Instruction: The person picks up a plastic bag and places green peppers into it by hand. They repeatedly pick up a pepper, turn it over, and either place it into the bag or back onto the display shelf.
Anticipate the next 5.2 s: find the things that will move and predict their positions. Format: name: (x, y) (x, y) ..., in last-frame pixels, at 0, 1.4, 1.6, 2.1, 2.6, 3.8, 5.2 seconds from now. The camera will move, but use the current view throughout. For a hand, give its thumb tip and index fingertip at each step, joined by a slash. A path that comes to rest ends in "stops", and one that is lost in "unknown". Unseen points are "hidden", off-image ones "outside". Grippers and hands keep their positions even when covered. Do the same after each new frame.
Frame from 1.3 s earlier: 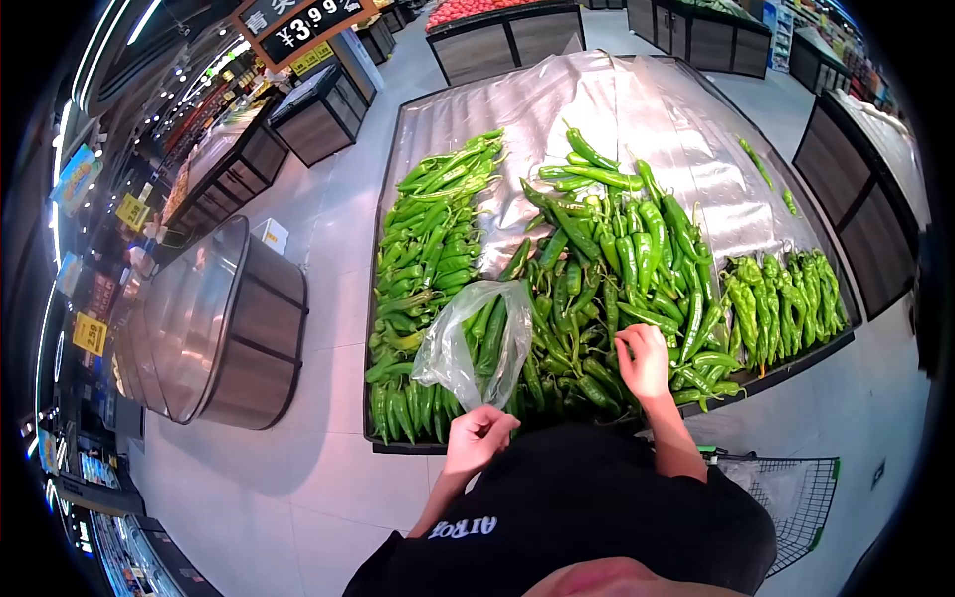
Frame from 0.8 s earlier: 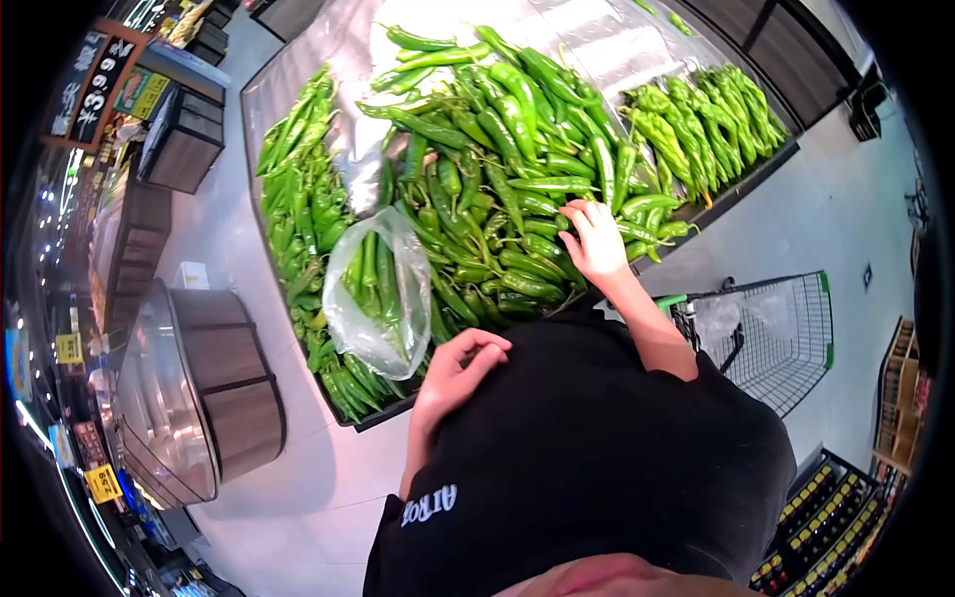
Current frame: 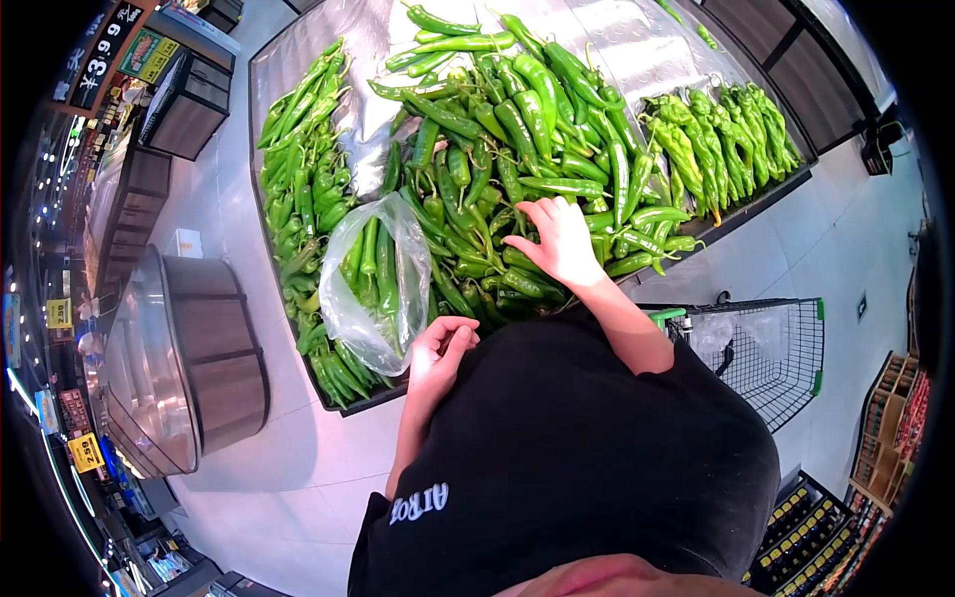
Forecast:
clear plastic bag: (375, 284) (375, 284) (375, 284) (375, 284) (355, 286) (378, 286) (372, 290)
tapered dark green pepper: hidden (460, 279) (463, 287) (435, 257) (347, 263) hidden hidden
left hand: (467, 328)/(473, 323) (418, 322)/(416, 304) (398, 322)/(424, 330) (353, 304)/(306, 292) (281, 291)/(262, 273) (307, 319)/(302, 300) (465, 360)/(472, 353)
right hand: (516, 238)/(524, 206) (500, 273)/(481, 230) (499, 277)/(478, 232) (465, 263)/(454, 230) (362, 306)/(334, 290) (477, 251)/(477, 235) (573, 205)/(564, 177)

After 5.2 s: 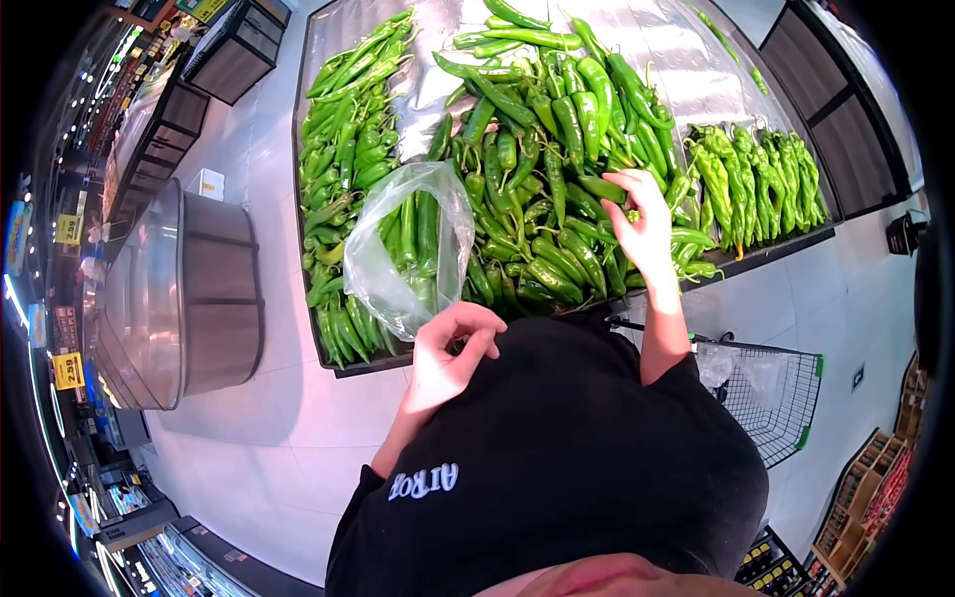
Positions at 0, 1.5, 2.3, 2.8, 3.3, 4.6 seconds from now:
clear plastic bag: (409, 248) (409, 248) (406, 241) (408, 240) (371, 231) (403, 239)
glossy dark green pepper: (606, 190) (511, 257) (402, 234) (398, 233) hidden hidden
left hand: (486, 331)/(494, 325) (463, 300)/(456, 277) (372, 294)/(308, 261) (353, 284)/(312, 258) (296, 279)/(295, 253) (471, 337)/(476, 328)
right hand: (612, 206)/(610, 178) (556, 236)/(539, 207) (401, 269)/(367, 257) (391, 271)/(376, 249) (400, 268)/(389, 231) (596, 116)/(617, 101)

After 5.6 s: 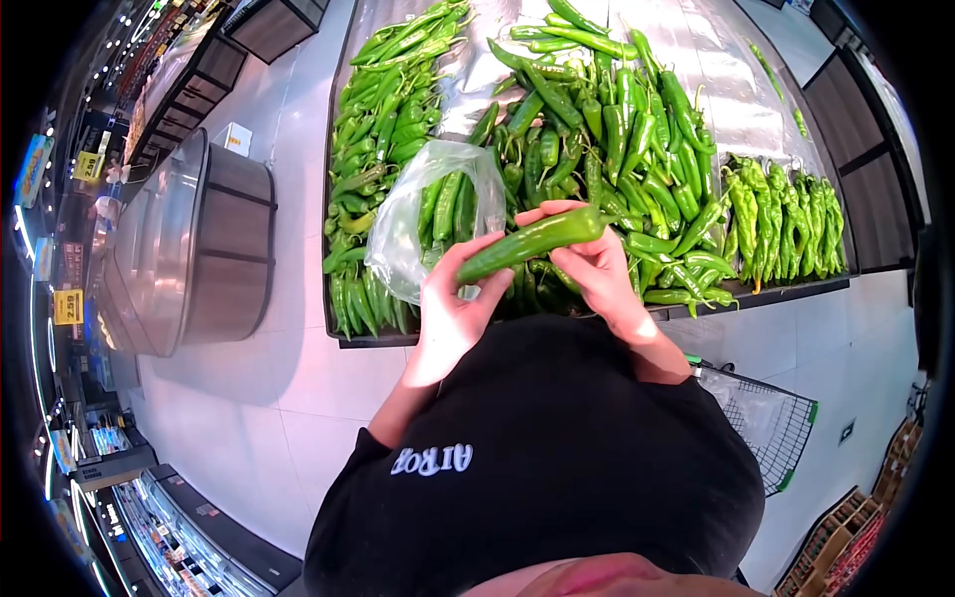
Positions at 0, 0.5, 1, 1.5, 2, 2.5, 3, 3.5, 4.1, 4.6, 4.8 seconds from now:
curved bright green pepper: (533, 242) (521, 267) (527, 236) (422, 216) (431, 203) hidden hidden hidden hidden hidden hidden
short straight green pepper: hidden hidden hidden hidden hidden hidden hidden (620, 226) (537, 264) (505, 218) (473, 193)
left hand: (500, 274)/(485, 224) (468, 277)/(473, 296) (434, 281)/(426, 266) (362, 217)/(332, 189) (373, 220)/(347, 194) (389, 248)/(360, 219) (430, 329)/(429, 322) (484, 301)/(482, 274) (491, 285)/(485, 259) (415, 246)/(379, 217) (412, 235)/(368, 205)
right hand: (552, 251)/(545, 201) (569, 251)/(542, 200) (580, 230)/(565, 189) (424, 241)/(421, 211) (414, 249)/(396, 209) (509, 199)/(514, 194) (637, 256)/(642, 231) (642, 246)/(654, 208) (580, 259)/(572, 248) (533, 234)/(532, 204) (479, 214)/(484, 186)

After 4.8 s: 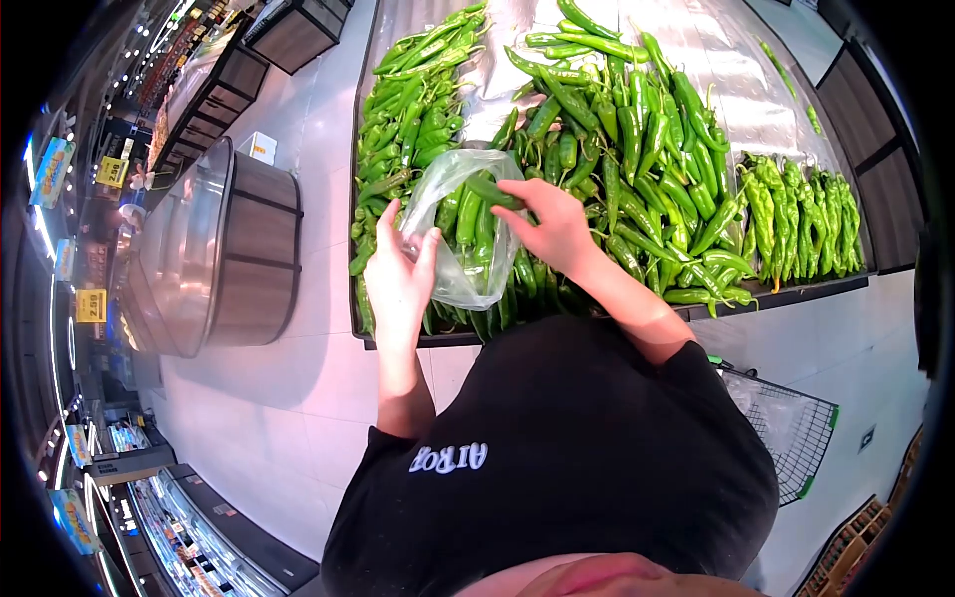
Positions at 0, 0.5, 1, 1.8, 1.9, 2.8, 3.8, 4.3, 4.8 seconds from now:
thick green pepper: hidden hidden hidden (662, 132) (659, 128) (534, 246) (467, 202) (456, 202) hidden
left hand: (436, 233)/(394, 204) (417, 228)/(388, 202) (426, 228)/(391, 199) (468, 288)/(460, 264) (506, 294)/(509, 270) (522, 276)/(501, 236) (400, 192)/(397, 194) (397, 195)/(387, 182) (407, 214)/(391, 196)
right hand: (500, 212)/(504, 185) (475, 241)/(467, 193) (468, 238)/(461, 195) (648, 129)/(673, 118) (645, 127)/(670, 116) (577, 248)/(568, 204) (470, 220)/(463, 186) (437, 231)/(428, 206) (524, 228)/(532, 215)

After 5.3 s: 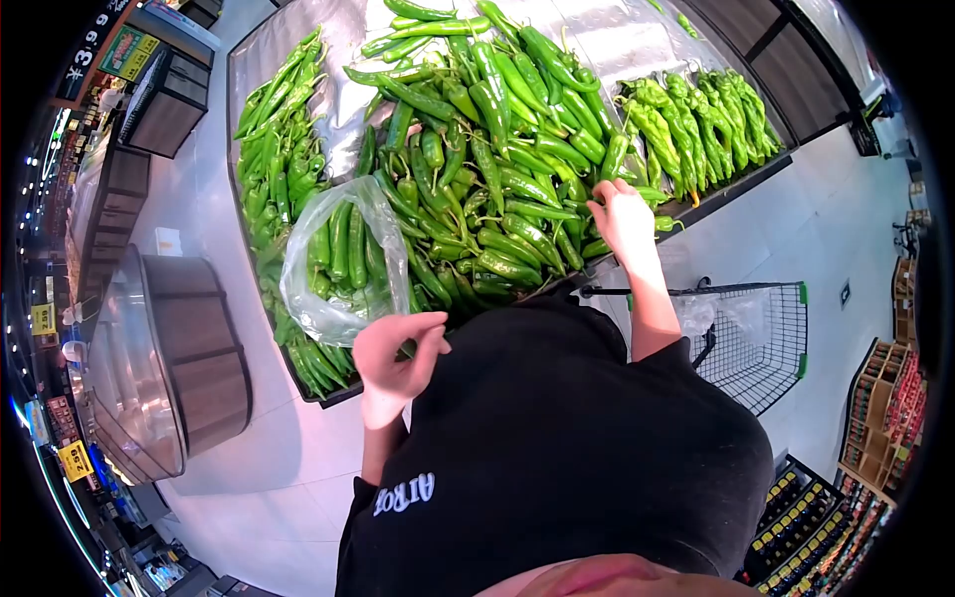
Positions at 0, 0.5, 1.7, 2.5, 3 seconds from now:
long slender green pepper: (645, 224) (630, 225) (430, 282) (438, 297) (345, 228)
left hand: (435, 326)/(437, 315) (461, 327)/(465, 319) (410, 302)/(392, 283) (376, 305)/(417, 328) (422, 323)/(441, 340)
right hand: (592, 205)/(599, 196) (630, 239)/(634, 218) (507, 257)/(489, 221) (510, 248)/(491, 241) (363, 235)/(361, 212)

